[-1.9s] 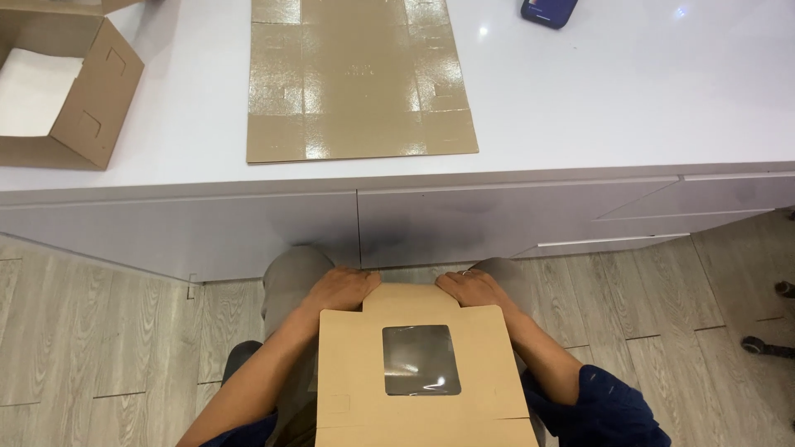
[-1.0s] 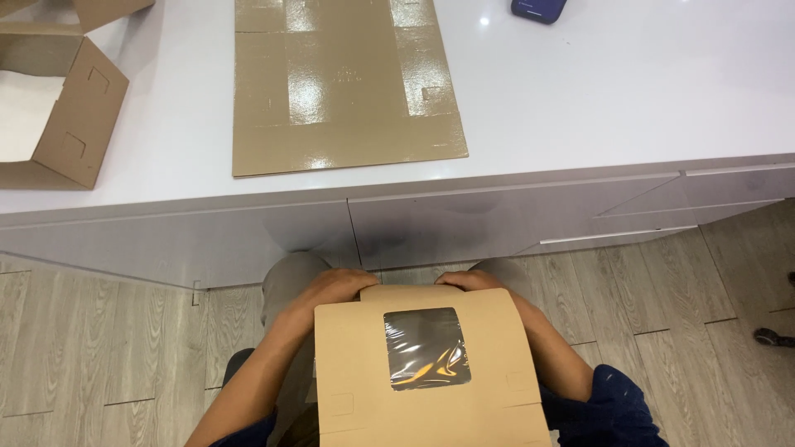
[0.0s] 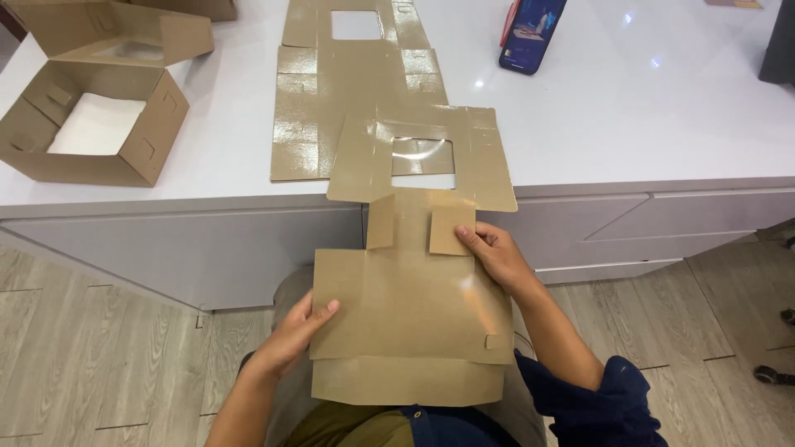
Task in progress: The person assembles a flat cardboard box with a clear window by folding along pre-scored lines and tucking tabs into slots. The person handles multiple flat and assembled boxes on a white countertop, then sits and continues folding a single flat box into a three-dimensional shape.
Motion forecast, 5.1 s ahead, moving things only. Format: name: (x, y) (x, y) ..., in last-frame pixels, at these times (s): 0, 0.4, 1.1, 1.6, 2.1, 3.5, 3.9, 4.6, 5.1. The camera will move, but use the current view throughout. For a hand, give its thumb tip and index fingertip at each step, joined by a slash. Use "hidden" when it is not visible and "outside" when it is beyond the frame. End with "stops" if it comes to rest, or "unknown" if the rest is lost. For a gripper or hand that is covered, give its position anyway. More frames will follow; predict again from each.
brown cardboard box with clear window: (414, 248) (400, 245) (411, 253) (414, 228) (416, 193) (369, 196) (362, 196) (393, 203) (391, 209)
left hand: (335, 300)/(343, 281) (329, 300)/(333, 280) (310, 345)/(327, 292) (313, 313)/(321, 273) (330, 284)/(373, 268) (372, 302)/(377, 300) (361, 293)/(371, 297) (363, 296)/(358, 333) (356, 309)/(347, 273)
right hand: (458, 229)/(455, 245) (498, 254)/(495, 236) (525, 332)/(519, 301) (570, 301)/(536, 282) (501, 297)/(492, 272) (510, 257)/(490, 244) (469, 292)/(461, 275) (430, 317)/(423, 311) (461, 312)/(461, 269)

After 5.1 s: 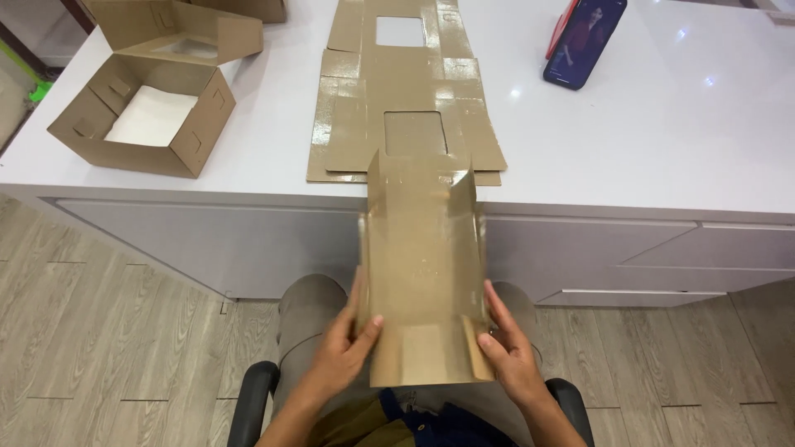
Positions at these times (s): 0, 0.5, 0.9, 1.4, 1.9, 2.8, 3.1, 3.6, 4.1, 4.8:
brown cardboard box with clear window: (422, 221) (431, 260) (423, 254) (433, 231) (443, 239) (454, 301) (442, 323) (444, 363) (450, 368) (464, 404)
left hand: (380, 320)/(373, 282) (404, 367)/(398, 311) (362, 331)/(352, 286) (389, 291)/(358, 240) (405, 292)/(394, 240) (388, 330)/(396, 294) (379, 308)/(388, 319) (408, 289)/(413, 292) (412, 311)/(412, 311) (403, 358)/(422, 333)
right hand: (486, 334)/(488, 289) (477, 354)/(475, 329) (498, 323)/(499, 295) (486, 277)/(502, 245) (491, 288)/(496, 244) (529, 333)/(498, 322) (497, 326)/(501, 302) (490, 315)/(493, 282) (505, 317)/(499, 293) (504, 352)/(481, 321)

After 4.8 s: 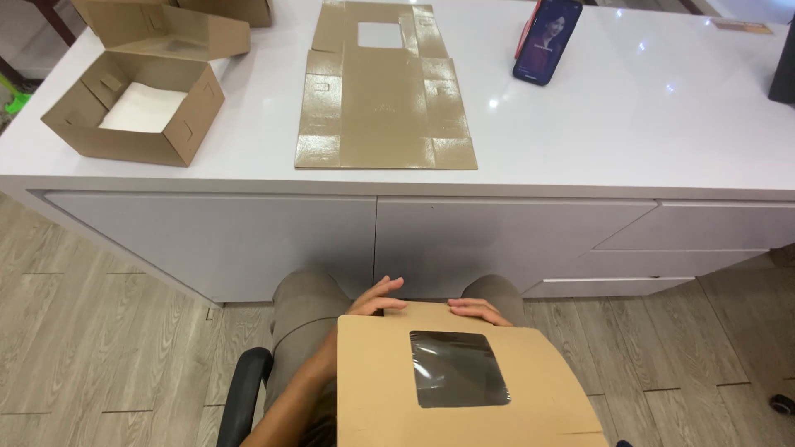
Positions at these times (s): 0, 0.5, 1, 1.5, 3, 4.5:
brown cardboard box with clear window: (450, 370) (429, 292) (444, 257) (435, 273) (409, 259) (465, 341)
left hand: (391, 329)/(408, 307) (367, 266)/(361, 279) (384, 267)/(380, 235) (360, 254)/(376, 238) (350, 225)/(342, 235) (405, 348)/(431, 340)
right hand: (485, 320)/(463, 295) (499, 282)/(484, 270) (497, 253)/(532, 226) (499, 266)/(504, 247) (455, 271)/(467, 254) (569, 365)/(517, 299)

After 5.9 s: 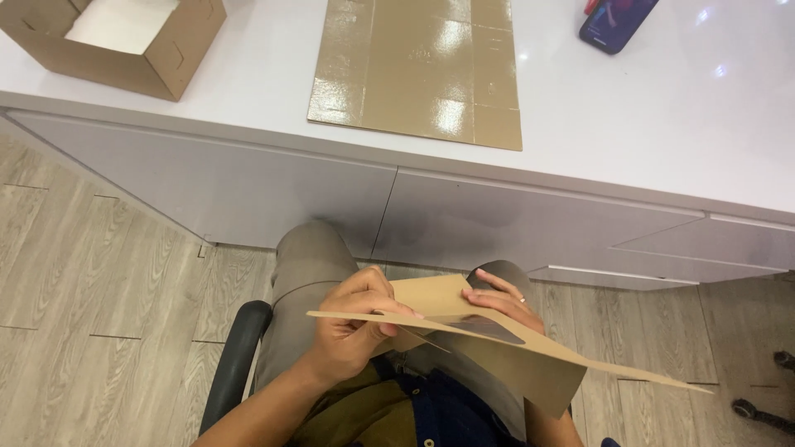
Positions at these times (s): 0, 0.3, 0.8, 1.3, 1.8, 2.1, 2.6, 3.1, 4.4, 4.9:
brown cardboard box with clear window: (460, 329) (462, 365) (471, 424) outside outside outside outside outside outside outside
left hand: (393, 325)/(417, 317) (395, 370)/(415, 363) (398, 424)/(409, 406) outside outside outside outside outside outside outside
right hand: (490, 329)/(469, 302) (497, 366)/(475, 332) (570, 446)/(537, 416) outside outside outside outside outside outside outside

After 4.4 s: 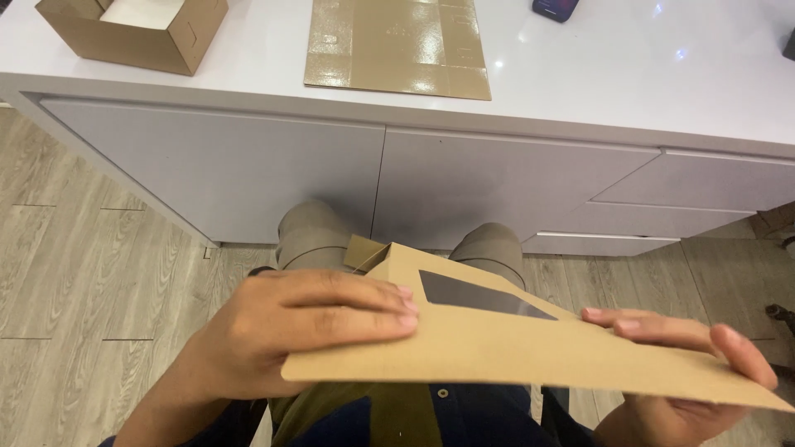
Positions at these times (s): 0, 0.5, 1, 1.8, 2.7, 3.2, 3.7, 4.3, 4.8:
brown cardboard box with clear window: (470, 317) (470, 347) (470, 362) (460, 364) (473, 379) stops
left hand: (381, 364)/(407, 330) (329, 376)/(346, 372) (374, 389)/(380, 387) outside/(408, 431) outside/(411, 424) outside outside/(427, 426) outside outside/(441, 440)
right hand: (647, 369)/(739, 327) (734, 401)/(696, 375) (697, 429)/(667, 405) outside outside outside outside outside outside/(659, 438)

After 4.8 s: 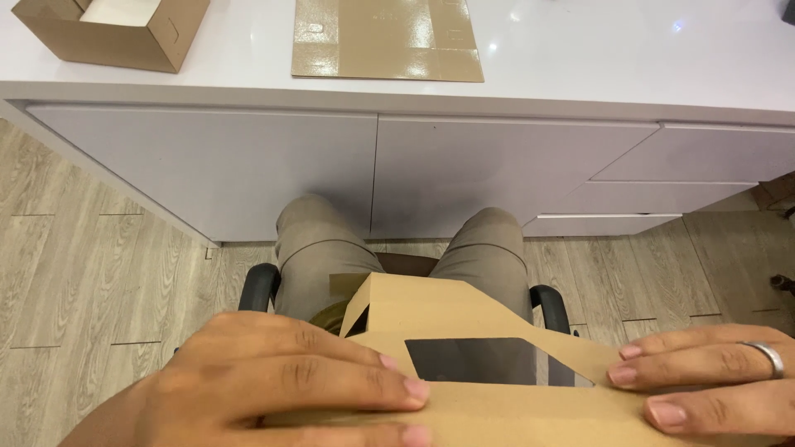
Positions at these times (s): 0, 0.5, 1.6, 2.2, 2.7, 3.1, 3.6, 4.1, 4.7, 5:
brown cardboard box with clear window: (462, 360) (458, 373) (447, 343) (475, 282) (451, 290) (468, 301) (495, 305) (495, 211) (455, 122) (424, 159)
left hand: outside/(429, 426) outside/(411, 419) (301, 401)/(383, 359) outside/(431, 314) (433, 402)/(404, 364) (438, 410)/(425, 370) (450, 405)/(467, 355) (459, 283)/(464, 196) (373, 94)/(412, 112) (340, 102)/(345, 109)
right hand: outside/(657, 414) outside outside/(638, 389) (627, 273)/(667, 272) (658, 361)/(641, 262) (625, 425)/(610, 320) (622, 356)/(612, 339) (649, 218)/(634, 213) (583, 143)/(558, 113) (474, 200)/(483, 175)

